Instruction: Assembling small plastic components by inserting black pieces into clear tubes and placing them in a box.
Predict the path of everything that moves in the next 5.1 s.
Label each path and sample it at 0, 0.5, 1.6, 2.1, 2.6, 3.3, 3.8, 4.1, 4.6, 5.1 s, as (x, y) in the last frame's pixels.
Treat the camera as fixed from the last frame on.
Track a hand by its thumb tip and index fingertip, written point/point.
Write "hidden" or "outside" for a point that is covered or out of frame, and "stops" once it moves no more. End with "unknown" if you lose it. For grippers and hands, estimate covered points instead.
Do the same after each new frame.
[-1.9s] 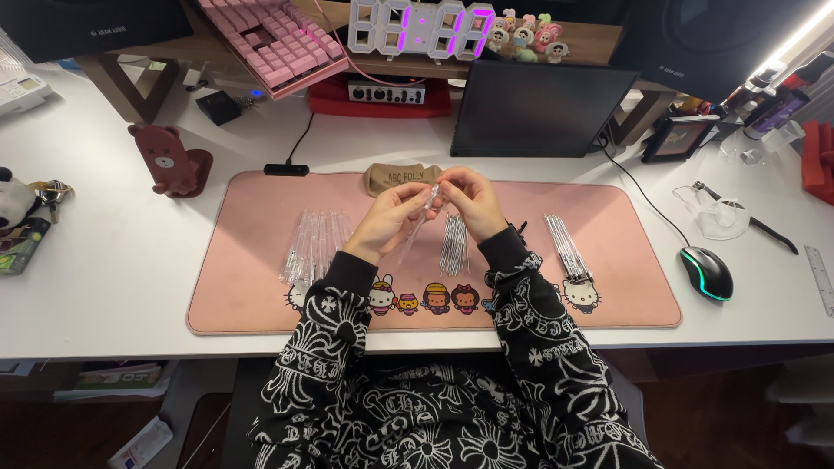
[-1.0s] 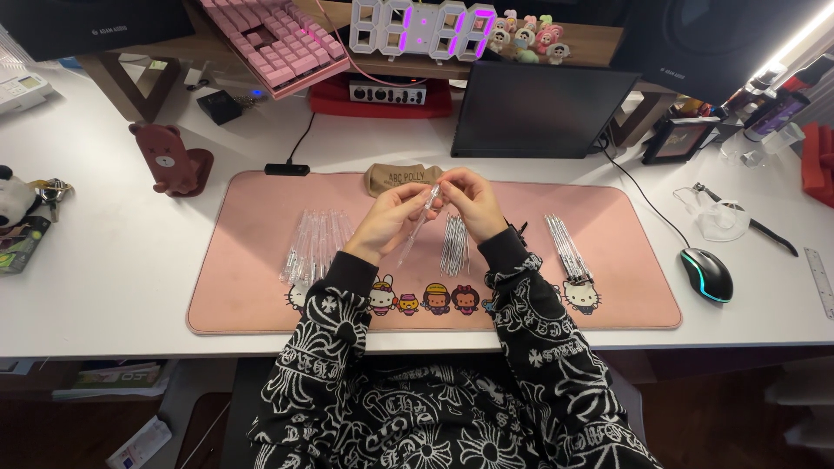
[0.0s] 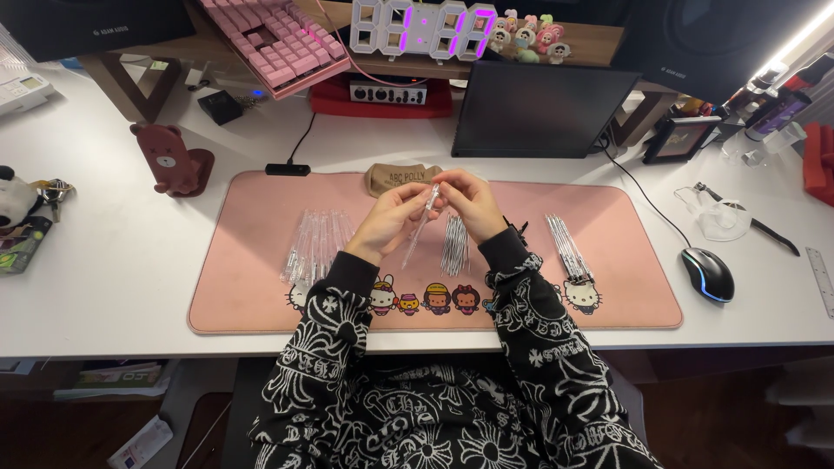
clear plastic pen barrel: (418, 229) (416, 227) (426, 225) (420, 244) (419, 269) (415, 272) (409, 284) stops
thin white pen refill: (422, 220) (423, 215) (446, 201) (458, 192) (469, 257) (471, 254) (461, 168) (423, 142) (367, 146) (410, 150)
tan and white printed sock: (401, 176) (401, 176) (401, 176) (401, 176) (401, 176) (401, 176) (401, 176) (401, 176) (432, 183) (427, 173)
left hand: (431, 191)/(438, 188) (433, 194)/(440, 193) (441, 200)/(447, 200) (430, 243)/(426, 237) (418, 276)/(408, 268) (427, 279)/(409, 267) (435, 197)/(443, 204) (425, 171)/(427, 166) (376, 166)/(374, 165) (415, 170)/(412, 164)
right hand: (436, 186)/(429, 178) (443, 181)/(437, 175) (470, 170)/(464, 167) (459, 193)/(460, 194) (473, 236)/(480, 238) (460, 234)/(476, 231) (453, 179)/(459, 180) (422, 148)/(424, 148) (380, 195)/(386, 181) (438, 156)/(435, 159)

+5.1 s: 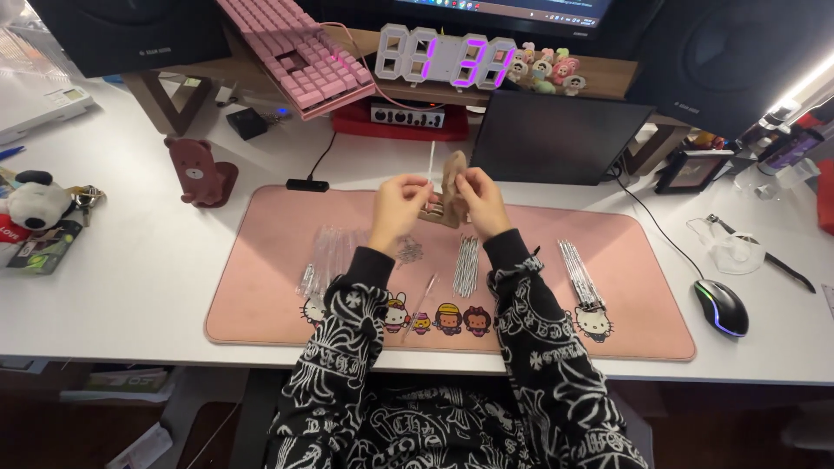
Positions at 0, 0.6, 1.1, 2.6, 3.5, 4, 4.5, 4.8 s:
thin white pen refill: (430, 169) (454, 185) (457, 187) (458, 188) (456, 206) (445, 195) (437, 193) (437, 182)
left hand: (435, 188)/(431, 183) (446, 204)/(447, 198) (450, 208)/(451, 202) (455, 210)/(456, 209) (451, 217)/(451, 216) (445, 198)/(446, 194) (453, 191)/(455, 182) (434, 179)/(438, 177)
right hand: (457, 176)/(453, 179) (446, 190)/(445, 194) (454, 189)/(451, 197) (457, 188)/(457, 193) (472, 182)/(469, 186) stops

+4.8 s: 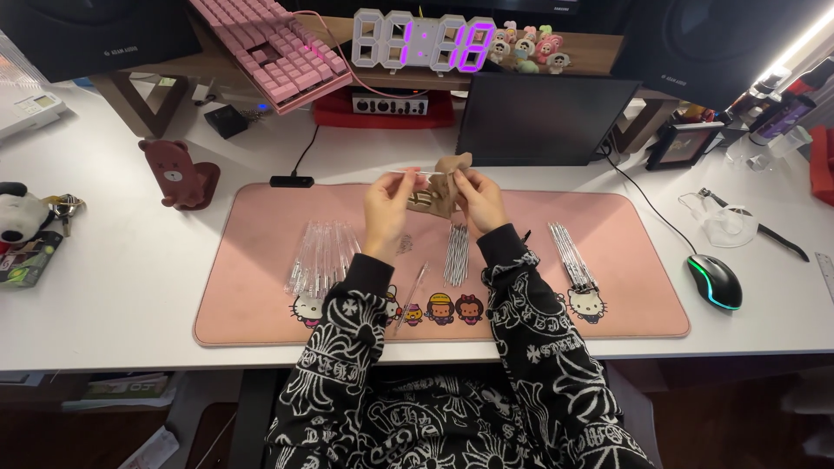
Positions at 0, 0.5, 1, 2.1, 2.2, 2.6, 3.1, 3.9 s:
thin white pen refill: (418, 173) (439, 184) (439, 196) (443, 178) (443, 178) (440, 179) (439, 196) (439, 197)
left hand: (414, 171)/(418, 169) (439, 192)/(439, 194) (439, 198)/(439, 196) (437, 196)/(437, 195) (436, 196)/(436, 196) (434, 198)/(435, 196) (439, 202)/(439, 200) (437, 204)/(438, 204)
right hand: (453, 170)/(450, 176) (441, 180)/(439, 183) (445, 175)/(444, 179) (439, 180)/(434, 183) (438, 181)/(436, 183) (436, 181)/(433, 185) (449, 173)/(447, 178) (450, 173)/(448, 176)

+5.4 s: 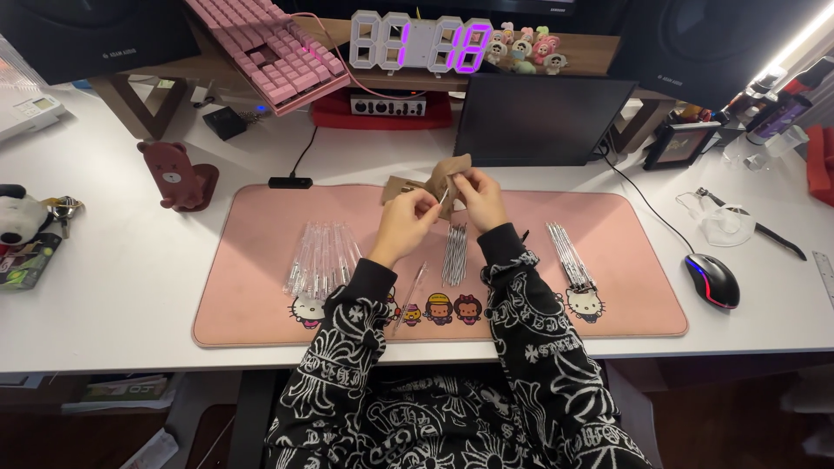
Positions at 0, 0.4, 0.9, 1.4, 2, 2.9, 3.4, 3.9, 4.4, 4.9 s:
clear plastic pen barrel: (410, 297) (410, 297) (410, 297) (410, 297) (410, 297) (410, 297) (410, 297) (420, 283) (429, 253) (438, 228)
thin white pen refill: (442, 199) (447, 196) (446, 198) (440, 198) (420, 164) (445, 191) (471, 192) (468, 193) (471, 188) (489, 181)
tan and white printed sock: (442, 182) (445, 181) (445, 181) (440, 181) (443, 177) (424, 189) stops
left hand: (441, 210)/(440, 210) (440, 213)/(440, 212) (443, 211)/(443, 211) (441, 208)/(440, 208) (417, 187)/(420, 187) (442, 208)/(442, 207) (425, 258)/(410, 263) (430, 275)/(415, 275) (445, 242)/(437, 239) (446, 208)/(450, 207)
right hand: (450, 174)/(449, 176) (460, 169)/(456, 170) (459, 170)/(455, 172) (450, 176)/(447, 179) (465, 139)/(466, 140) (455, 164)/(445, 165) (487, 160)/(484, 160) (486, 162)/(481, 162) (491, 160)/(485, 156) (509, 156)/(512, 151)

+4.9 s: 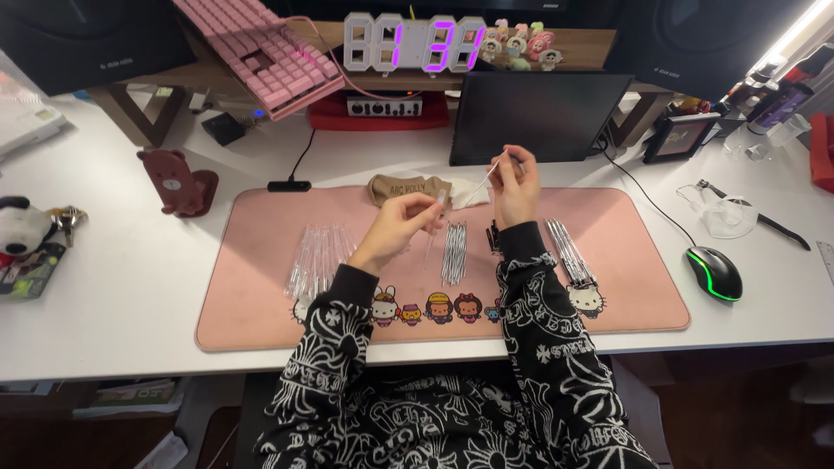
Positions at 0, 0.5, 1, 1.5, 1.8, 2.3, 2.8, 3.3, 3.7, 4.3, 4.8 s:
clear plastic pen barrel: (434, 228) (429, 238) (429, 242) (428, 243) (428, 243) (427, 244) (426, 241) (423, 238) stops
thin white pen refill: (485, 180) (476, 179) (470, 186) (470, 186) (466, 189) (454, 194) (438, 210) (426, 227) (422, 233) stops
left hand: (441, 207)/(445, 207) (440, 218)/(446, 219) (439, 223)/(447, 224) (439, 223)/(447, 225) (441, 224)/(449, 226) (439, 222)/(447, 223) (437, 216)/(441, 218) (429, 210)/(434, 212) stops
right hand: (504, 154)/(507, 148) (498, 155)/(503, 149) (494, 156)/(498, 149) (492, 156)/(496, 150) (488, 157)/(493, 151) (472, 165)/(476, 156) (448, 178)/(451, 168) (436, 188)/(437, 183) (436, 189)/(433, 189) stops

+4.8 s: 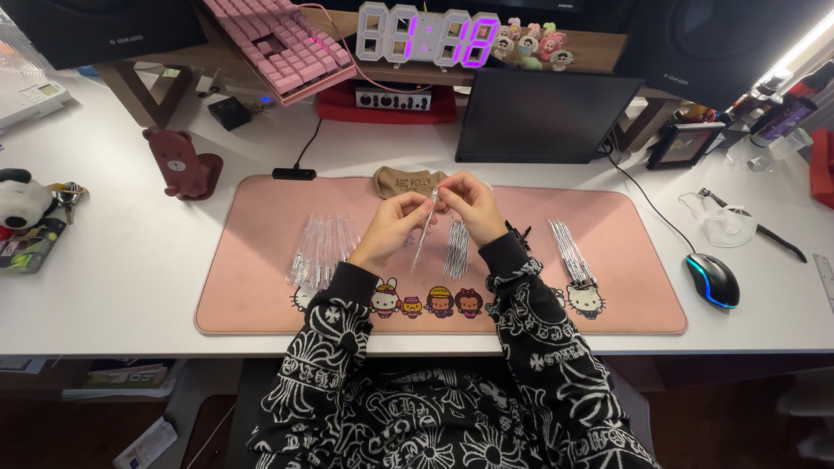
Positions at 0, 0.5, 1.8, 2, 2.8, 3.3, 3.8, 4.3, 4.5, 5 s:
clear plastic pen barrel: (425, 231) (431, 238) (419, 268) stops
thin white pen refill: (425, 229) (431, 238) (419, 268) stops
small black plastic piece: hidden hidden hidden hidden hidden hidden hidden (473, 213) (464, 209) (419, 159)
left hand: (433, 201)/(438, 202) (446, 222)/(442, 216) (434, 252)/(437, 237) (433, 253)/(436, 236) (435, 232)/(429, 221) (430, 223)/(425, 219) (430, 223)/(425, 221) (440, 217)/(438, 215) (453, 212)/(461, 220) (419, 176)/(424, 177)
right hand: (440, 189)/(438, 185) (451, 183)/(447, 182) (472, 170)/(465, 174) (472, 170)/(465, 174) (506, 157)/(501, 162) (492, 229)/(500, 229) (490, 228)/(496, 229) (473, 221)/(478, 219) (462, 194)/(459, 194) (443, 162)/(442, 159)

